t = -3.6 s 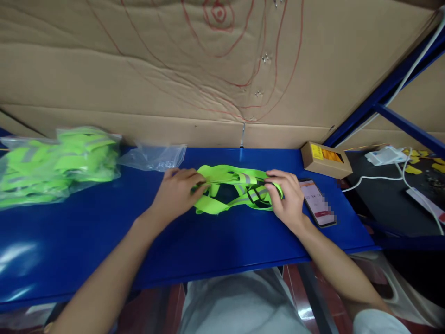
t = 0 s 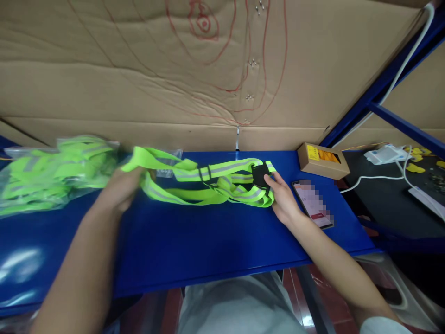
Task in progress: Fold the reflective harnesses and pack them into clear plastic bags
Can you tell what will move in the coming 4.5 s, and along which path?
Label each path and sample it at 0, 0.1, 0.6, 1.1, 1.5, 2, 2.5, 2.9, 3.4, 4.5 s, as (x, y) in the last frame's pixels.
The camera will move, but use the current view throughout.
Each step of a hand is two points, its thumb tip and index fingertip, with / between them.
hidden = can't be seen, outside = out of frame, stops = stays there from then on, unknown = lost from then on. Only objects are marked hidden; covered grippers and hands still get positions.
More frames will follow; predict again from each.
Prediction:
neon green reflective harness: (205, 181) (212, 186) (212, 186) (201, 185) (219, 193) (221, 196) (212, 196) (211, 196) (210, 197) (214, 199)
left hand: (155, 160)/(155, 169) (167, 180)/(169, 177) (166, 199)/(170, 156) unknown
right hand: (262, 174)/(264, 170) (262, 174)/(263, 169) (256, 179)/(262, 172) (254, 184)/(260, 188) (248, 189)/(253, 180) (244, 195)/(249, 181) (236, 212)/(226, 203) (237, 204)/(233, 208) (257, 194)/(249, 204) (239, 203)/(237, 184)

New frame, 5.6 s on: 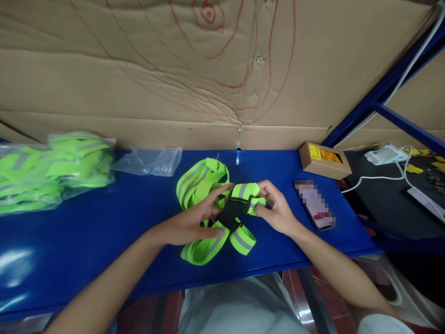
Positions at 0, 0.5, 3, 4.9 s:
neon green reflective harness: (219, 206) (216, 207) (199, 184) (219, 266)
left hand: (226, 233)/(232, 187) (230, 225)/(231, 207) outside/(19, 154) unknown
right hand: (253, 206)/(254, 198) (235, 220)/(235, 217) (281, 170)/(299, 149) outside/(405, 125)

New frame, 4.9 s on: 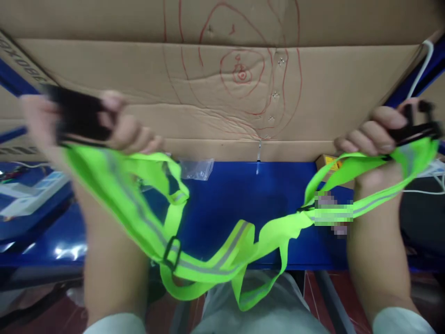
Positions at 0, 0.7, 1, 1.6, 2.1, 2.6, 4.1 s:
neon green reflective harness: (243, 243) (246, 238) (246, 237) (248, 236) (252, 239) (256, 238) (252, 226)
right hand: (400, 98)/(386, 137) (260, 201)/(262, 205) (257, 210)/(267, 206) (266, 221)/(262, 209) (272, 222)/(255, 216) (268, 218)/(259, 212) (248, 192)/(238, 175)

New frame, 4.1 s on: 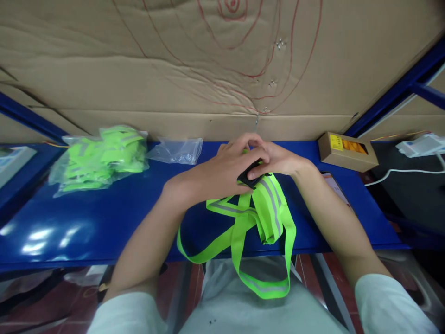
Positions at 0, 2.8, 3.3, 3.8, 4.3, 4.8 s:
neon green reflective harness: (250, 221) (138, 111) (135, 170) (204, 207) (214, 217) (229, 201)
right hand: (245, 181)/(232, 159) (213, 198)/(198, 197) (249, 162)/(249, 166) (238, 145)/(239, 142) (232, 173)/(219, 163) (231, 166)/(223, 162)

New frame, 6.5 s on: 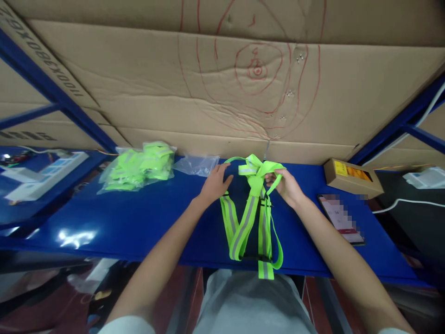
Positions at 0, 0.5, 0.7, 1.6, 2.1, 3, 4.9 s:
neon green reflective harness: (252, 212) (251, 204) (252, 206) (252, 211) (258, 214) (261, 213) (266, 211)
left hand: (234, 176)/(234, 166) (234, 158)/(232, 164) (229, 156)/(232, 163) (236, 174)/(233, 162) (258, 191)/(260, 183) (262, 187)/(259, 181) (265, 273)/(295, 250)
right hand: (272, 170)/(265, 174) (271, 185)/(270, 171) (265, 183)/(265, 179) (252, 164)/(253, 163) (255, 154)/(264, 157) (277, 159)/(281, 162) (285, 166)/(293, 153)

